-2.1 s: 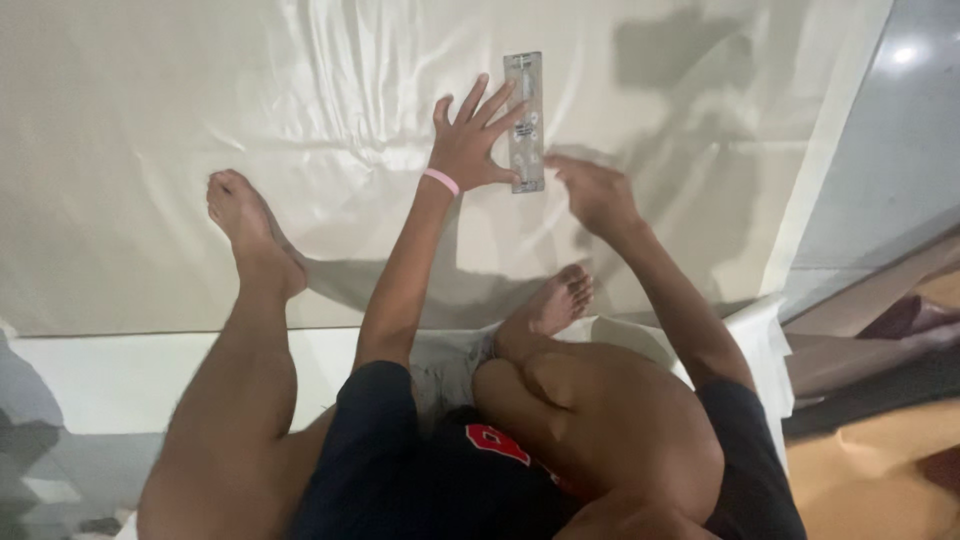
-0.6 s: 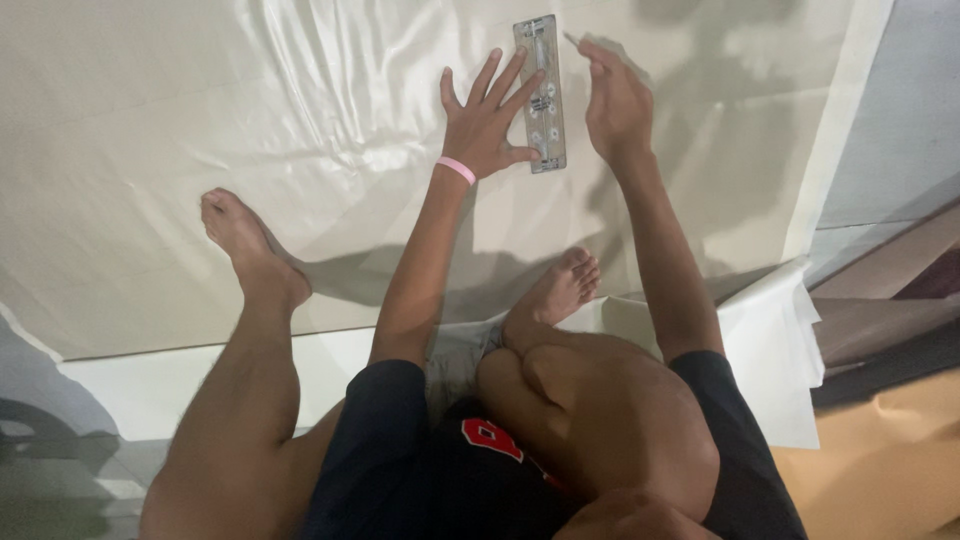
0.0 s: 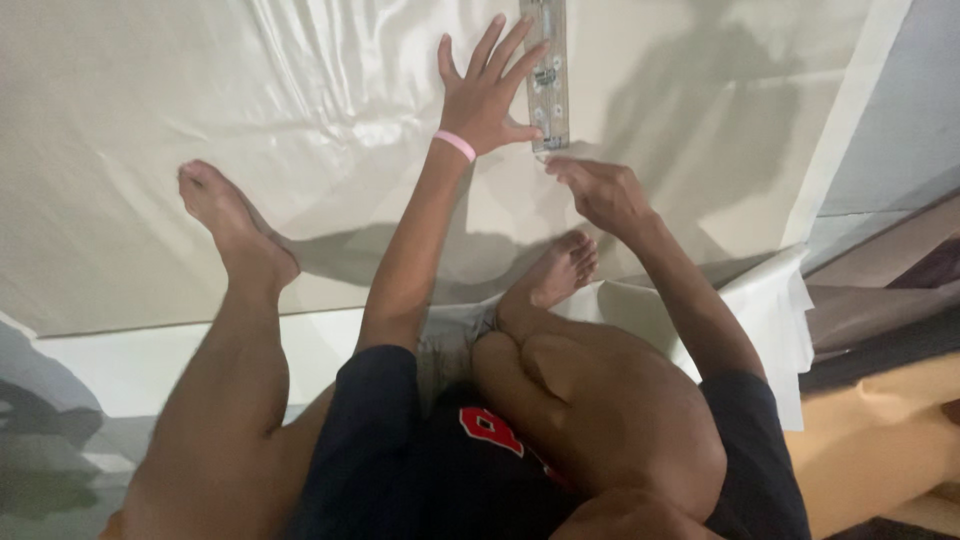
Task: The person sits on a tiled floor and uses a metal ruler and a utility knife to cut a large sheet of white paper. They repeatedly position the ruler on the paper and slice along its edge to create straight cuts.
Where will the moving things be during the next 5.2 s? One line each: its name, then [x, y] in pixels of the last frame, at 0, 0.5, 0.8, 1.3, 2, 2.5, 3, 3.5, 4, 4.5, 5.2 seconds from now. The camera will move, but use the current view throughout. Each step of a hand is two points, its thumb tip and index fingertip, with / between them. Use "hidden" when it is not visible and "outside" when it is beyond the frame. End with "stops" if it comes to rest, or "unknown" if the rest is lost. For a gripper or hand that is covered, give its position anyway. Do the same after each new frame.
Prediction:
rectangular metal ruler plate with screws: [547, 71] [539, 73] [537, 71] [527, 83] [585, 67] [584, 66] [584, 68] [585, 69] [591, 71] [591, 69] [587, 64]
thin metal cutting tool: [543, 159] [546, 27] [546, 165] hidden hidden hidden hidden [691, 57] [638, 107] [593, 150] [614, 116]
left hand: [536, 145]/[544, 50] [531, 145]/[521, 40] [527, 150]/[560, 69] [533, 72]/[509, 39] [568, 131]/[564, 37] [566, 129]/[564, 34] [566, 136]/[565, 33] [570, 141]/[572, 46] [571, 149]/[591, 31] [574, 143]/[596, 27] [570, 151]/[588, 48]
right hand: [568, 178]/[559, 169] [566, 72]/[556, 58] [576, 170]/[560, 172] [640, 142]/[644, 126] [594, 155]/[610, 92] [591, 151]/[609, 89] [590, 152]/[607, 91] [703, 68]/[698, 57] [631, 51]/[620, 25] [631, 169]/[608, 160] [640, 134]/[623, 121]

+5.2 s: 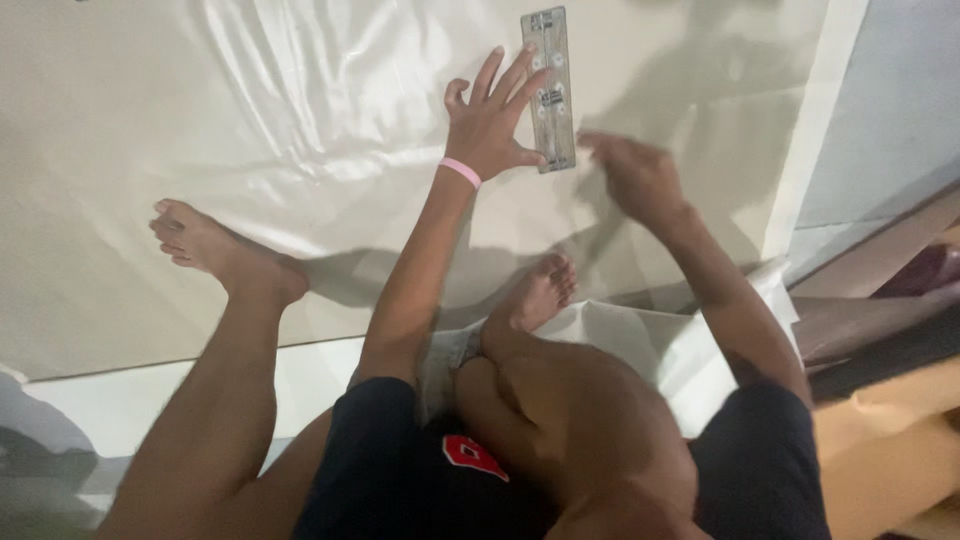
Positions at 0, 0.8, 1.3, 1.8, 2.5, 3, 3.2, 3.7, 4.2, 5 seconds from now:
rectangular metal ruler plate with screws: [549, 90] [593, 84] [590, 82] [591, 83] [589, 82] [634, 76] stops
thin metal cutting tool: [578, 139] [631, 136] [637, 77] [614, 169] [639, 151] [656, 139] [669, 139] [679, 135] [680, 113] [676, 29]
left hand: [540, 174]/[548, 75] [578, 164]/[597, 68] [578, 162]/[598, 67] [578, 159]/[596, 67] [575, 158]/[569, 54] [616, 157]/[640, 66] stops
right hand: [605, 156]/[587, 144] [669, 144]/[653, 139] [668, 97]/[656, 86] [628, 180]/[623, 171] [612, 94]/[604, 75] [689, 150]/[675, 142] [709, 153]/[692, 145] [722, 150]/[706, 144] [723, 123]/[706, 119] [717, 47]/[699, 36]

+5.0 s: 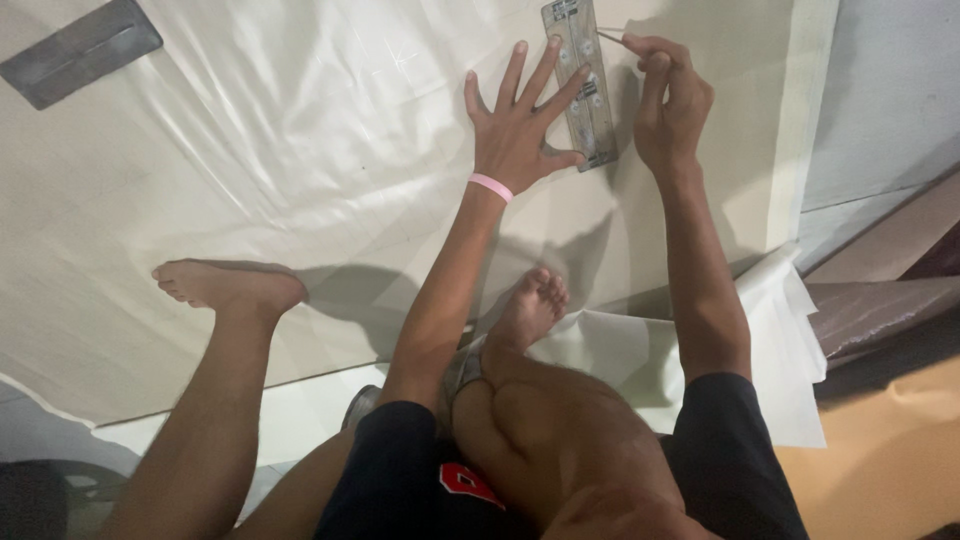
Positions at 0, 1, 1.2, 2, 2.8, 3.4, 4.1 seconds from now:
rectangular metal ruler plate with screws: [581, 84] [583, 89] [583, 83] [609, 70] [633, 73] stops
thin metal cutting tool: [612, 37] [607, 180] [624, 166] [642, 110] [678, 145] [672, 63] [701, 95]
left hand: [579, 172]/[588, 76] [580, 168]/[586, 76] [581, 167]/[588, 72] [602, 152]/[609, 55] [622, 152]/[638, 56] stops
right hand: [658, 52]/[640, 41] [633, 198]/[621, 185] [653, 176]/[640, 171] [674, 141]/[655, 129] [722, 155]/[703, 148] [718, 79]/[700, 71] [722, 124]/[712, 104]

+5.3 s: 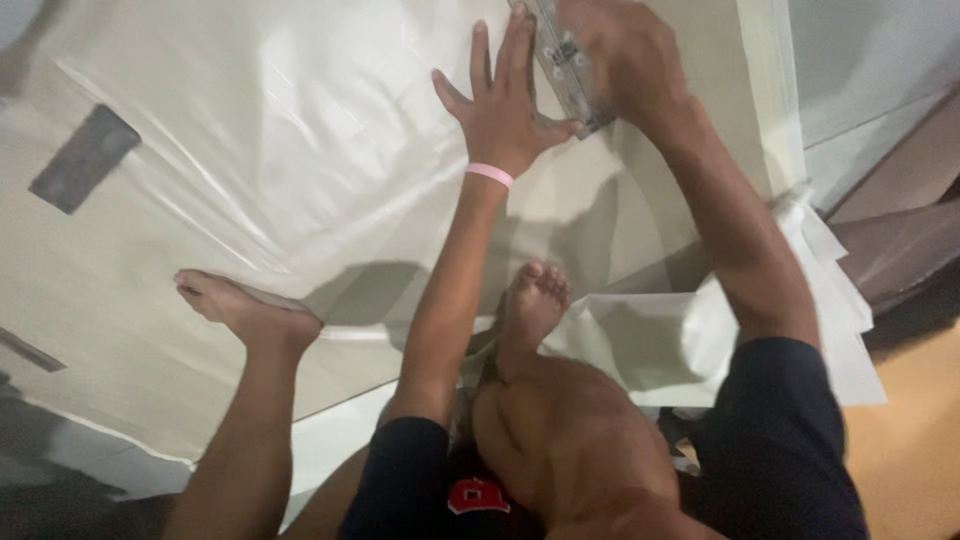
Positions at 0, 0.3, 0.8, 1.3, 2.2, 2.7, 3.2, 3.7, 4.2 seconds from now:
rectangular metal ruler plate with screws: [562, 52] [566, 54] [608, 26] stops
thin metal cutting tool: [626, 104] [624, 115] [670, 97] [669, 80] hidden hidden [639, 114] hidden hidden
left hand: [578, 136]/[527, 27] [586, 134]/[561, 30] [616, 109]/[608, 7] [620, 113]/[612, 4] [622, 115]/[611, 8] [621, 113]/[610, 10] [618, 109]/[611, 2] [615, 110]/outside [619, 112]/outside
right hand: [585, 54]/[575, 29] [652, 127]/[632, 123] [717, 106]/[698, 102] [717, 87]/[698, 82] unknown

